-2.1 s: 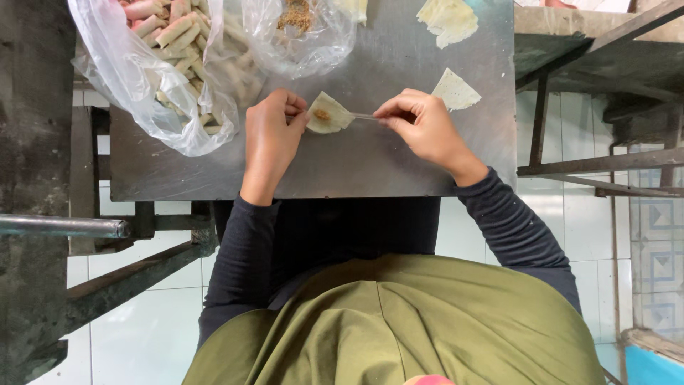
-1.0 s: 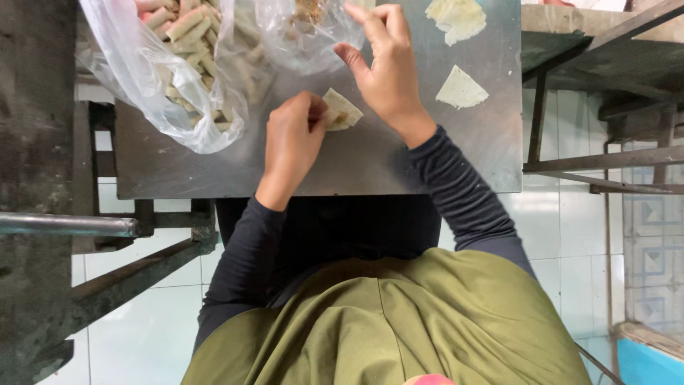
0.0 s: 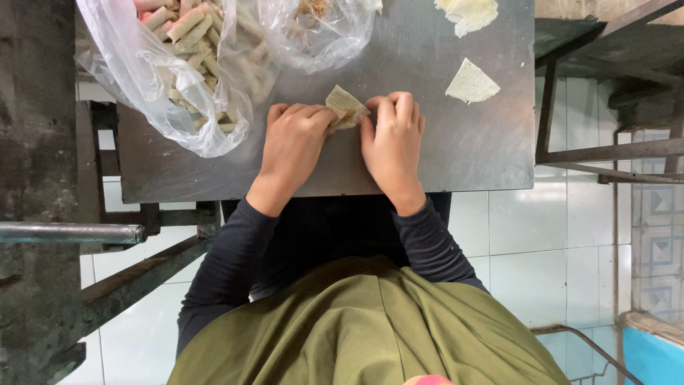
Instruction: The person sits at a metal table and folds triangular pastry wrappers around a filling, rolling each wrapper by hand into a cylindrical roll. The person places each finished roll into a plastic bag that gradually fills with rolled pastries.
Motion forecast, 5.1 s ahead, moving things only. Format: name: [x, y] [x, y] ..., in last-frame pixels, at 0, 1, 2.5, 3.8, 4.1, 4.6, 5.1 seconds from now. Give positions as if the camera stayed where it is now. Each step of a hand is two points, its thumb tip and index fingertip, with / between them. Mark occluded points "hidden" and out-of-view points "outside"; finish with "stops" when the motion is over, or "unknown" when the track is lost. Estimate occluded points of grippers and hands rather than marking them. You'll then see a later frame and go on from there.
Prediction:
triangular pastry wrapper: [345, 109] [340, 100] [341, 96] outside hidden hidden hidden
triangular pastry wrapper: [471, 83] [471, 83] [471, 83] [462, 79] [461, 78] [368, 111] [383, 109]
left hand: [329, 127]/[332, 121] [337, 119]/[331, 115] [330, 99]/[331, 95] outside [296, 62]/[280, 31] [351, 117]/[344, 106] [369, 112]/[354, 103]
right hand: [363, 117]/[368, 105] [348, 117]/[344, 109] [345, 99]/[352, 93] [459, 91]/[463, 90] [459, 90]/[463, 89] [372, 93]/[372, 84] [356, 23]/[351, 16]

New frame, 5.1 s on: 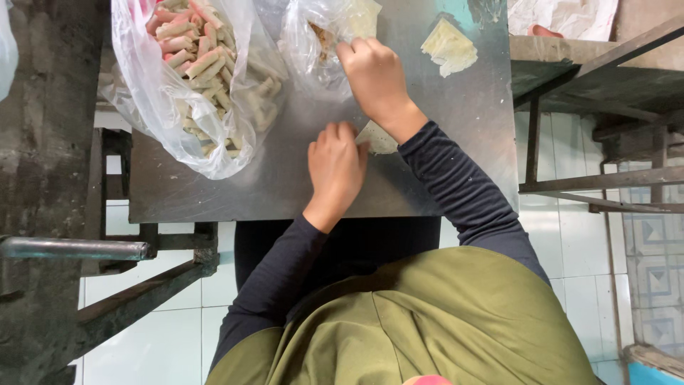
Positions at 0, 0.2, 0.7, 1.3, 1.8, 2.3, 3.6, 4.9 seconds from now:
triangular pastry wrapper: [377, 138] [376, 139] [377, 137] [380, 139] [368, 146] [367, 146] [370, 147] [363, 139]
small clear plastic spoon: hidden hidden [334, 63] [364, 63] [391, 147] [386, 155] hidden hidden
left hand: [364, 141]/[351, 132] [359, 135]/[339, 121] [357, 143]/[349, 139] [362, 140]/[354, 134] [350, 150]/[340, 138] [346, 151]/[339, 140] [360, 164]/[363, 155] [355, 149]/[350, 148]
right hand: [353, 63]/[348, 57] [338, 46]/[339, 44] [340, 69]/[336, 61] [395, 82]/[389, 76] [415, 152]/[408, 146] [428, 172]/[410, 160] [391, 153]/[397, 152] [371, 151]/[375, 141]

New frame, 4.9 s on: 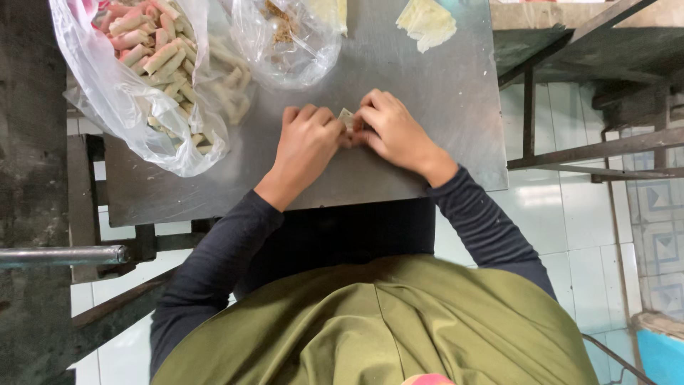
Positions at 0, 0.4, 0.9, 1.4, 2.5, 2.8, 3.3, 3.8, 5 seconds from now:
triangular pastry wrapper: [347, 125] [348, 121] [349, 120] [349, 115] [349, 97] hidden hidden hidden hidden
triangular pastry wrapper: hidden hidden hidden hidden [424, 26] [416, 21] [411, 16] [402, 29] [384, 104]
left hand: [341, 136]/[336, 135] [341, 127]/[337, 124] [345, 124]/[338, 124] [341, 115]/[337, 114] [346, 101]/[337, 98] [150, 64]/[130, 57] [386, 34]/[398, 26] [366, 33]/[369, 28] [377, 106]/[361, 92]
right hand: [358, 137]/[360, 126] [354, 119]/[361, 113] [348, 126]/[360, 120] [352, 114]/[359, 113] [439, 30]/[447, 19] [422, 42]/[423, 38] [408, 28]/[412, 24] [404, 37]/[401, 35] [333, 58]/[330, 52]

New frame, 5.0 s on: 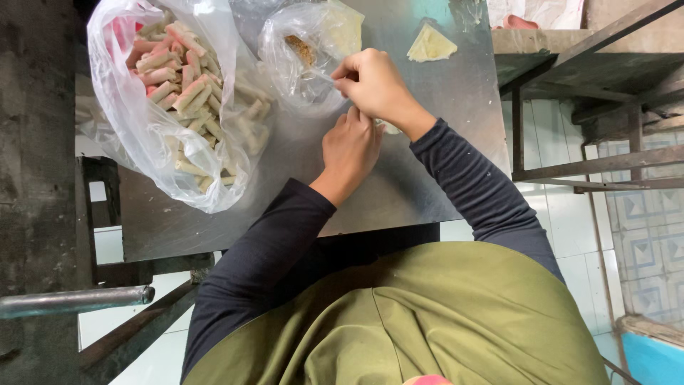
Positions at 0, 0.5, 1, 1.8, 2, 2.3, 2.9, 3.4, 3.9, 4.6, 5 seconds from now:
triangular pastry wrapper: [388, 126] [389, 117] [382, 114] [378, 117] [373, 125] [384, 115] [379, 116] [382, 116] [379, 109] stops
small clear plastic spoon: [322, 74] [334, 74] [407, 119] [353, 69] hidden hidden hidden hidden hidden hidden hidden
left hand: [381, 127]/[366, 115] [371, 128]/[358, 118] [366, 122]/[352, 114] [358, 119]/[349, 119] [349, 119]/[347, 113] [364, 122]/[357, 120] [358, 124]/[352, 122] [367, 114]/[371, 107] [378, 136]/[374, 125] [370, 115]/[362, 116] [376, 113]/[366, 112]
right hand: [339, 83]/[335, 76] [359, 80]/[350, 79] [429, 127]/[424, 122] [384, 85]/[381, 76] [313, 60]/[328, 55] [414, 91]/[422, 87] [403, 117]/[408, 112] [399, 115]/[404, 109] [387, 126]/[383, 115] [382, 111]/[387, 105] [381, 112]/[390, 106]

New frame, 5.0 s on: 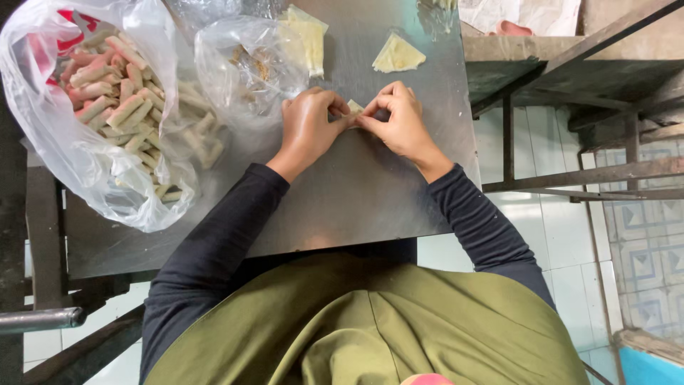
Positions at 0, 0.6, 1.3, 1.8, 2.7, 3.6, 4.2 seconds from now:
triangular pastry wrapper: [355, 113] [352, 115] [354, 115] [354, 125] [351, 88] hidden hidden
triangular pastry wrapper: [398, 55] [398, 55] [398, 55] [398, 55] [391, 52] [410, 47] [471, 23]
triangular pastry wrapper: hidden hidden hidden hidden hidden [392, 56] [421, 40]
left hand: [353, 122]/[343, 121] [348, 117]/[342, 117] [341, 112]/[342, 112] [345, 126]/[341, 127] [344, 92]/[340, 90] [376, 59]/[365, 52] [408, 15]/outside
right hand: [358, 121]/[368, 115] [355, 117]/[365, 116] [358, 112]/[364, 109] [359, 123]/[364, 121] [387, 70]/[391, 66] [413, 34]/[414, 32] [478, 15]/[476, 18]

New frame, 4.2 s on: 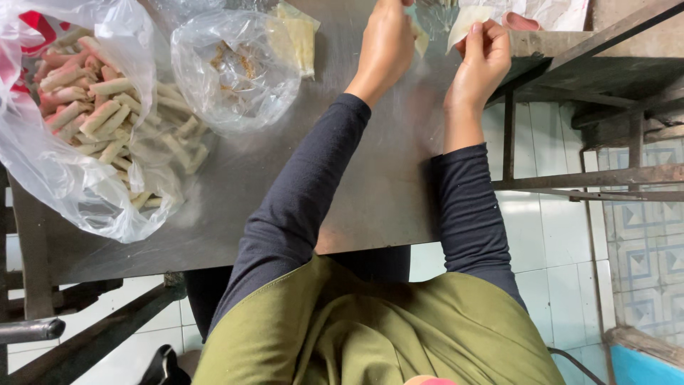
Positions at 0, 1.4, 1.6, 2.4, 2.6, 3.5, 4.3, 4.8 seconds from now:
triangular pastry wrapper: [470, 24] [370, 113] stops
triangular pastry wrapper: [419, 38] [313, 151] [313, 151] [313, 151] [327, 139] [317, 144] [323, 143] [325, 142]
small clear plastic spoon: hidden hidden hidden [296, 59] [327, 75] [348, 141] hidden hidden
small clear plastic bag of brown filling: [235, 71] [269, 77] [261, 78] stops
right hand: [480, 11]/[478, 15] [307, 65]/[301, 62] [297, 63]/[293, 61] [317, 67]/[314, 67] [358, 89]/[352, 87] [382, 146]/[367, 140] [317, 78]/[315, 57] [353, 144]/[362, 131]

